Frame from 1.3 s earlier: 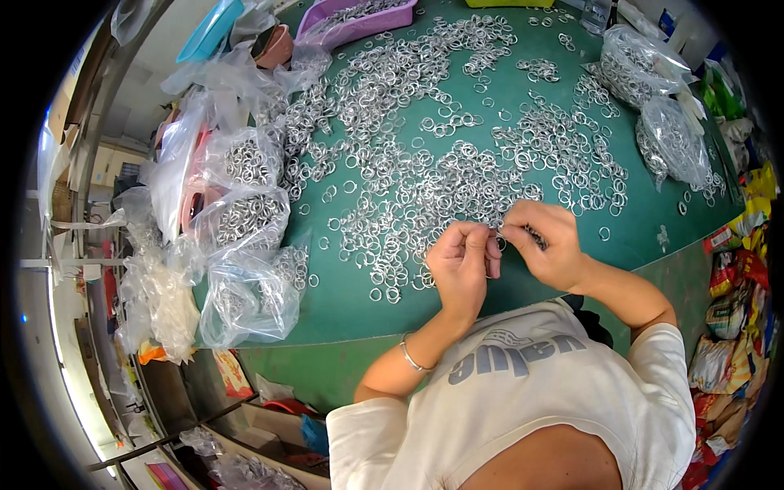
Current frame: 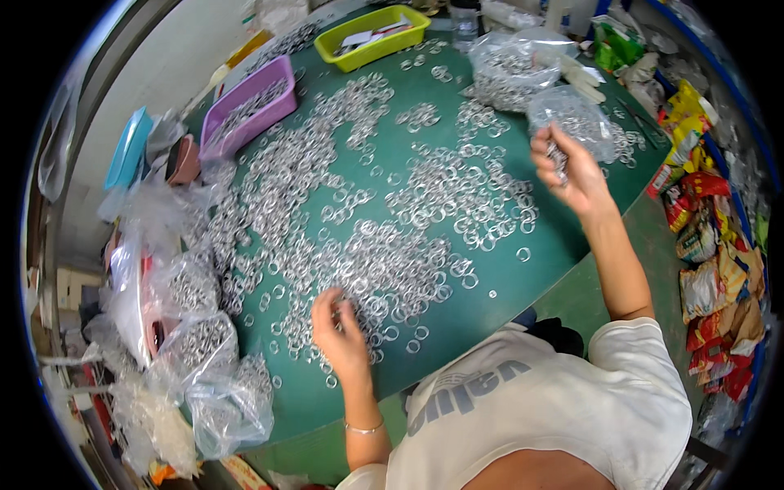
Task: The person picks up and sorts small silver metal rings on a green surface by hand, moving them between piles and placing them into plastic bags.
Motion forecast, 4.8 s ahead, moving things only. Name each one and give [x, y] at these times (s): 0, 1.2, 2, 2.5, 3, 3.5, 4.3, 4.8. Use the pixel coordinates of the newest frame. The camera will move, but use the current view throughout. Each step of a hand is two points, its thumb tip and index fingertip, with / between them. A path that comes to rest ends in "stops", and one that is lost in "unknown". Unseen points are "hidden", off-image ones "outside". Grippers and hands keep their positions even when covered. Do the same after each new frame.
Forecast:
bunch of silver metal rings: [557, 159] [366, 322] [361, 324] [240, 336] hidden hidden hidden hidden
left hand: [346, 303]/[341, 291] [328, 308]/[351, 268] [327, 311]/[342, 289] [209, 325]/[216, 314] [148, 399]/[151, 387] [119, 396]/[115, 387] [392, 338]/[389, 314] [406, 329]/[395, 308]
right hand: [550, 129]/[538, 140] [386, 312]/[372, 295] [396, 290]/[385, 284] [403, 273]/[398, 274] [410, 246]/[407, 249] [430, 274]/[415, 250] [432, 278]/[413, 269] [424, 312]/[411, 300]

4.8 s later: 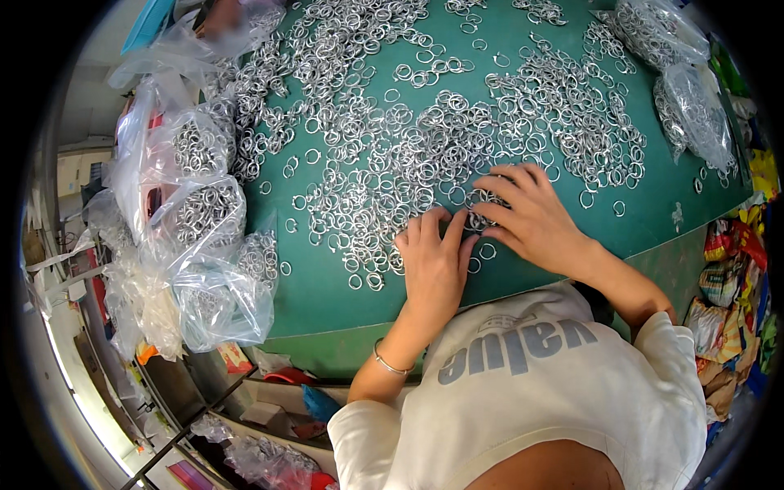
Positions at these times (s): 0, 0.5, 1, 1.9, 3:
left hand: [464, 240]/[462, 211] [477, 236]/[473, 213] [451, 221]/[460, 199] [473, 174]/[481, 166] [469, 185]/[475, 159]
right hand: [496, 228]/[487, 208] [557, 205]/[554, 179] [547, 179]/[538, 136] [599, 156]/[600, 115] [574, 129]/[577, 122]

